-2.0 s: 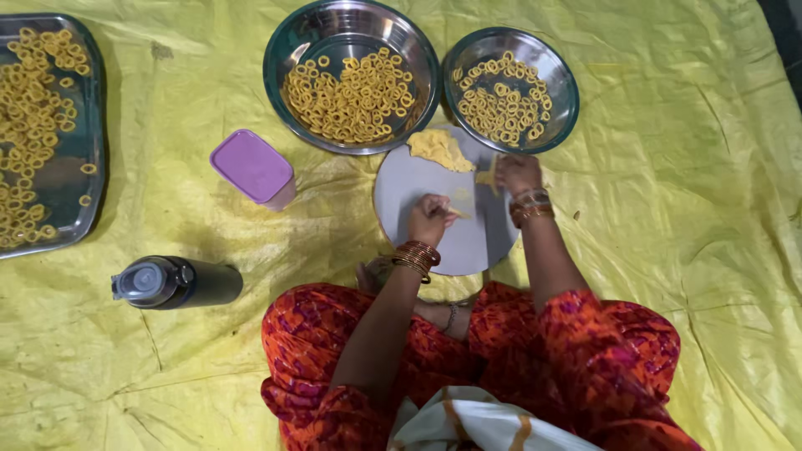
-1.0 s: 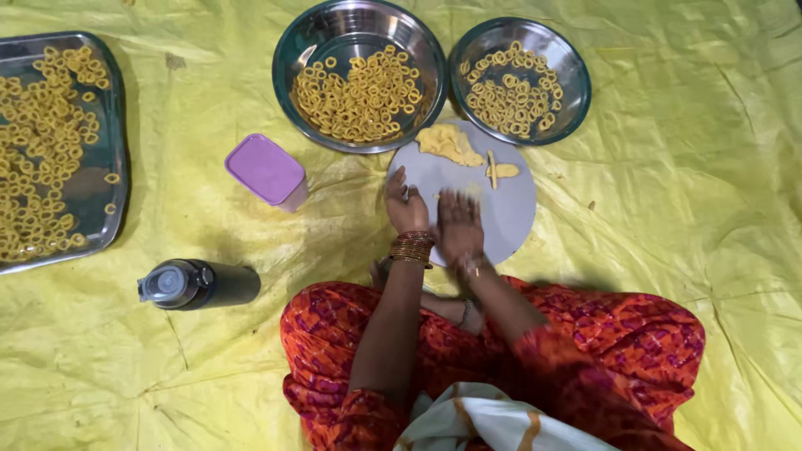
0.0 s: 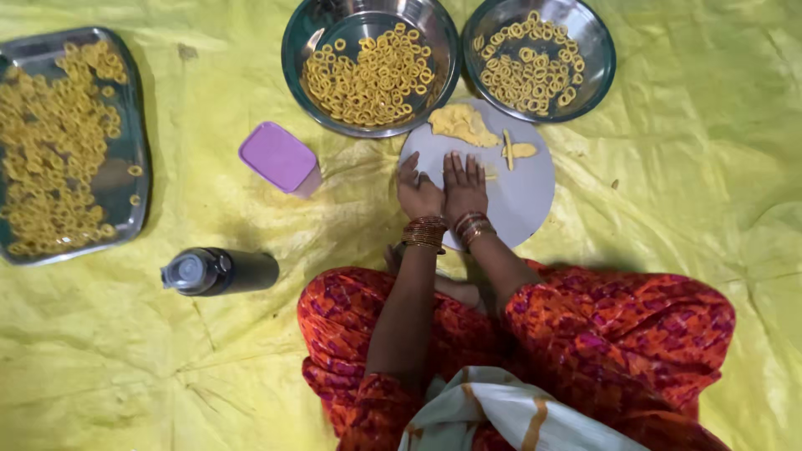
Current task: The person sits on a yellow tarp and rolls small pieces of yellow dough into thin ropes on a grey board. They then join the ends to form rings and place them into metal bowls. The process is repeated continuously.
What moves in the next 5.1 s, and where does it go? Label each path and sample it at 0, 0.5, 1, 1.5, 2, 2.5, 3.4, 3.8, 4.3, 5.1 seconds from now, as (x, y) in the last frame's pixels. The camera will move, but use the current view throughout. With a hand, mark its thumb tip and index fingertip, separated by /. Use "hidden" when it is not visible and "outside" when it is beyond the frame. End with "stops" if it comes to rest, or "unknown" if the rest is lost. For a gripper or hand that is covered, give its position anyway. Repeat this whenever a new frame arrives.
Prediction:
thin yellow dough rope: (486, 174) (464, 179) (463, 173) (461, 176) (464, 198) (463, 187) (467, 202) (473, 188) (481, 188) (475, 219)
left hand: (421, 174)/(416, 154) (421, 177)/(416, 158) (422, 177)/(421, 161) (425, 179)/(422, 162) (422, 167)/(423, 156) (432, 175)/(429, 162) stops
right hand: (443, 189)/(449, 155) (445, 203)/(469, 167) (444, 191)/(474, 156) (443, 193)/(471, 160) (445, 235)/(476, 195) (450, 216)/(481, 181) (449, 242)/(484, 207) (456, 208)/(496, 180) (473, 211)/(511, 180) (458, 254)/(489, 217)

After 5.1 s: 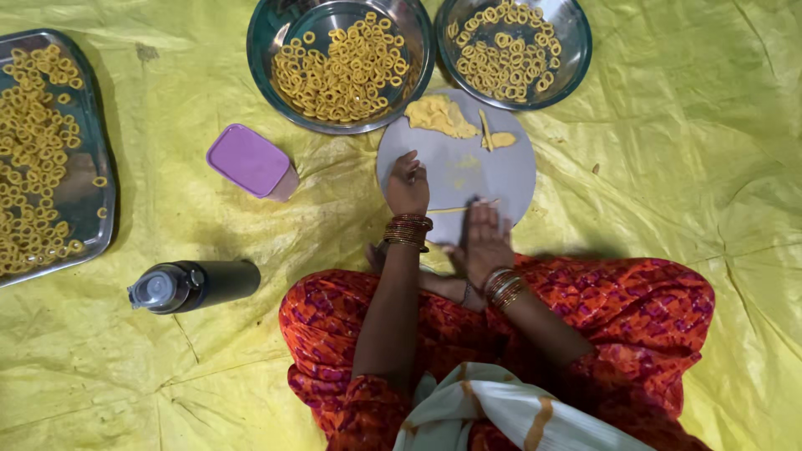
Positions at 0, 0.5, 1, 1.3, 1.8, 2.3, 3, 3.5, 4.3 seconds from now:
thin yellow dough rope: (461, 209) (461, 205) (458, 188) (460, 180) (459, 181) (461, 183) (461, 176) (464, 174) (459, 201)
left hand: (421, 166)/(415, 154) (416, 163)/(412, 150) (406, 161)/(401, 150) (411, 161)/(407, 153) (403, 161)/(402, 151) (389, 160)/(395, 152) (378, 156)/(389, 149) stops
right hand: (446, 247)/(476, 207) (432, 245)/(459, 198) (425, 223)/(445, 177) (427, 202)/(447, 159) (422, 201)/(443, 160) (424, 199)/(430, 161) (407, 188)/(416, 151) (412, 182)/(420, 145) (401, 234)/(405, 201)

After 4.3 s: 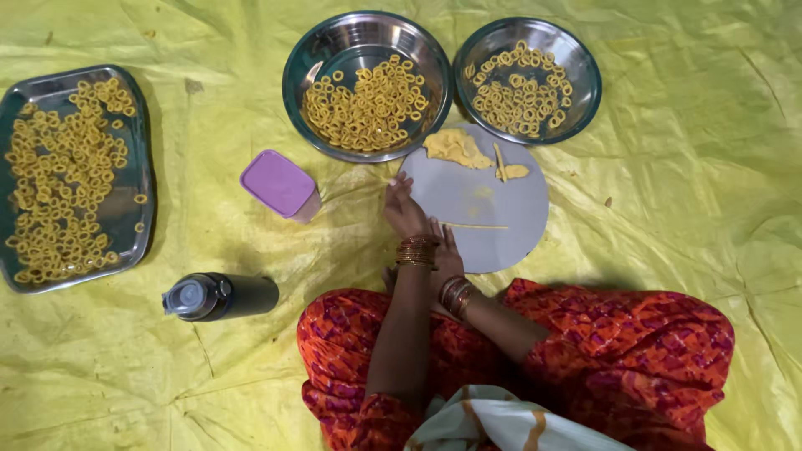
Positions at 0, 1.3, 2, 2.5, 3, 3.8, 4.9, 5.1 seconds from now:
thin yellow dough rope: (469, 227) (475, 218) (468, 197) (465, 202) (464, 211) (469, 212) (475, 214) (477, 204)
left hand: (394, 182)/(404, 174) (409, 190)/(405, 178) (410, 190)/(408, 178) (411, 189)/(408, 178) (413, 190)/(411, 180) (420, 194)/(419, 184) (423, 199)/(424, 184) (424, 205)/(424, 190)
right hand: (413, 258)/(417, 226) (437, 234)/(450, 200) (429, 213)/(455, 175) (442, 218)/(474, 181) (443, 237)/(470, 198) (458, 243)/(489, 213) (487, 244)/(510, 219) (493, 236)/(519, 212)

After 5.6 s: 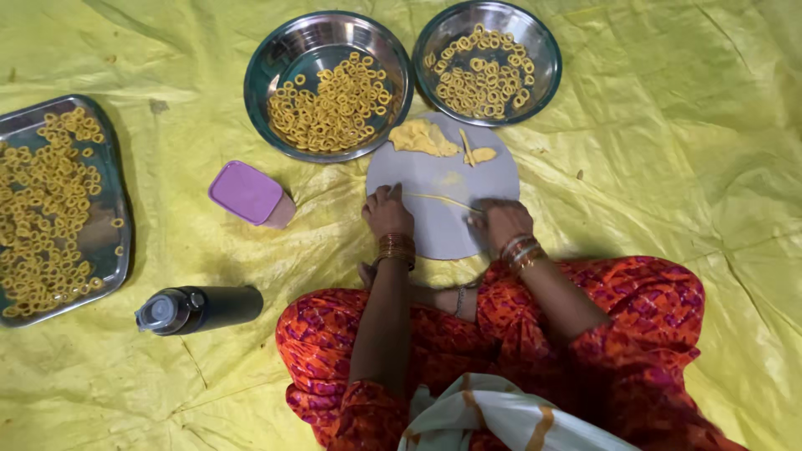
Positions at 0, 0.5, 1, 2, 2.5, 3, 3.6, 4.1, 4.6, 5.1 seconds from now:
thin yellow dough rope: (444, 199) (424, 193) (429, 181) (422, 192) (426, 193) (440, 195) (447, 210) (447, 210) (447, 210) (455, 214)
yellow dough ring: hidden hidden hidden hidden hidden (415, 200) (418, 202) (433, 179) (455, 159) (469, 120)
left hand: (397, 205)/(400, 187) (398, 195)/(399, 195) (408, 197)/(406, 189) (413, 201)/(409, 187) (413, 209)/(416, 190) (408, 206)/(409, 188) (413, 206)/(411, 191) (406, 203)/(409, 186) (417, 218)/(428, 214) (423, 215)/(431, 213)
right hand: (475, 219)/(480, 209) (447, 207)/(448, 193) (446, 191)/(440, 186) (429, 206)/(427, 198) (437, 197)/(429, 190) (438, 193)/(432, 185) (439, 195)/(431, 189) (448, 189)/(440, 179) (460, 179)/(459, 159) (478, 116)/(477, 119)

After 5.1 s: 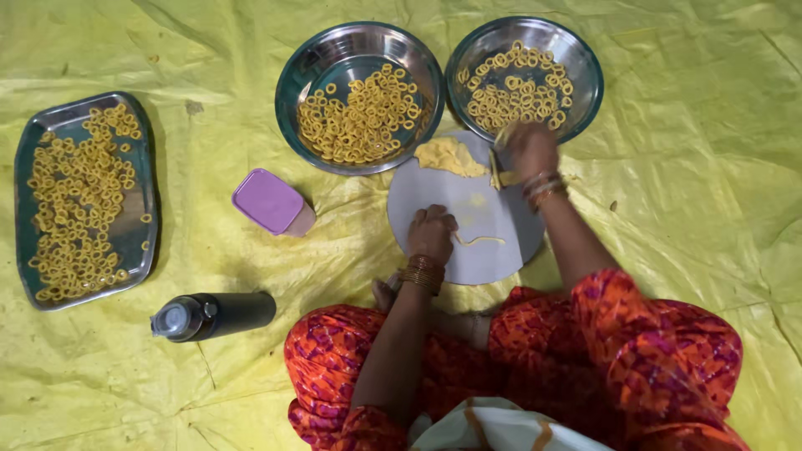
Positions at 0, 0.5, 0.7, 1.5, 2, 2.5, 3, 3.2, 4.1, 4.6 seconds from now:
thin yellow dough rope: (476, 239) (464, 228) (466, 214) (459, 215) (467, 216) (477, 200) (469, 207) (467, 208) (460, 213) (460, 204)
left hand: (446, 232)/(454, 231) (457, 216)/(456, 211) (458, 224)/(459, 210) (445, 213)/(439, 200) (445, 220)/(446, 205) (446, 217)/(441, 203) (450, 219)/(444, 206) (446, 219)/(444, 204) (442, 222)/(448, 212) (447, 218)/(447, 210)
right hand: (514, 132)/(513, 135) (469, 243)/(472, 230) (480, 219)/(474, 215) (457, 223)/(458, 216) (456, 221)/(457, 211) (480, 205)/(472, 198) (468, 213)/(460, 205) (466, 221)/(458, 219) (467, 217)/(462, 216) (475, 211)/(467, 203)

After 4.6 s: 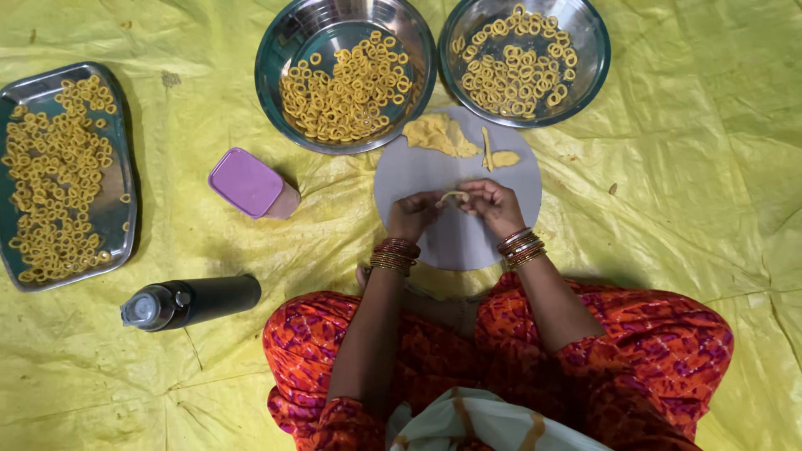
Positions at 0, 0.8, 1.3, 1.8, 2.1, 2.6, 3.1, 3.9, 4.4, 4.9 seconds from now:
short yellow dough strip: (487, 149) (487, 149) (487, 149) (487, 149) (487, 149) (489, 151) (472, 183) (506, 196) (488, 207) (489, 193)
yellow dough ring: hidden hidden (438, 200) (445, 206) (452, 209) (542, 116) stops
left hand: (441, 205)/(443, 197) (437, 210)/(441, 193) (436, 199)/(439, 188) (444, 210)/(440, 189) (441, 208)/(433, 184) (440, 204)/(435, 192) (430, 206)/(419, 185) (417, 235)/(411, 216) (415, 221)/(409, 200) (414, 221)/(405, 203)
right hand: (471, 198)/(463, 189) (456, 206)/(449, 197) (471, 196)/(462, 185) (457, 208)/(446, 200) (462, 205)/(455, 203) (484, 176)/(500, 169) (497, 187)/(494, 179) (459, 239)/(475, 193) (434, 246)/(468, 202) (432, 223)/(458, 182)

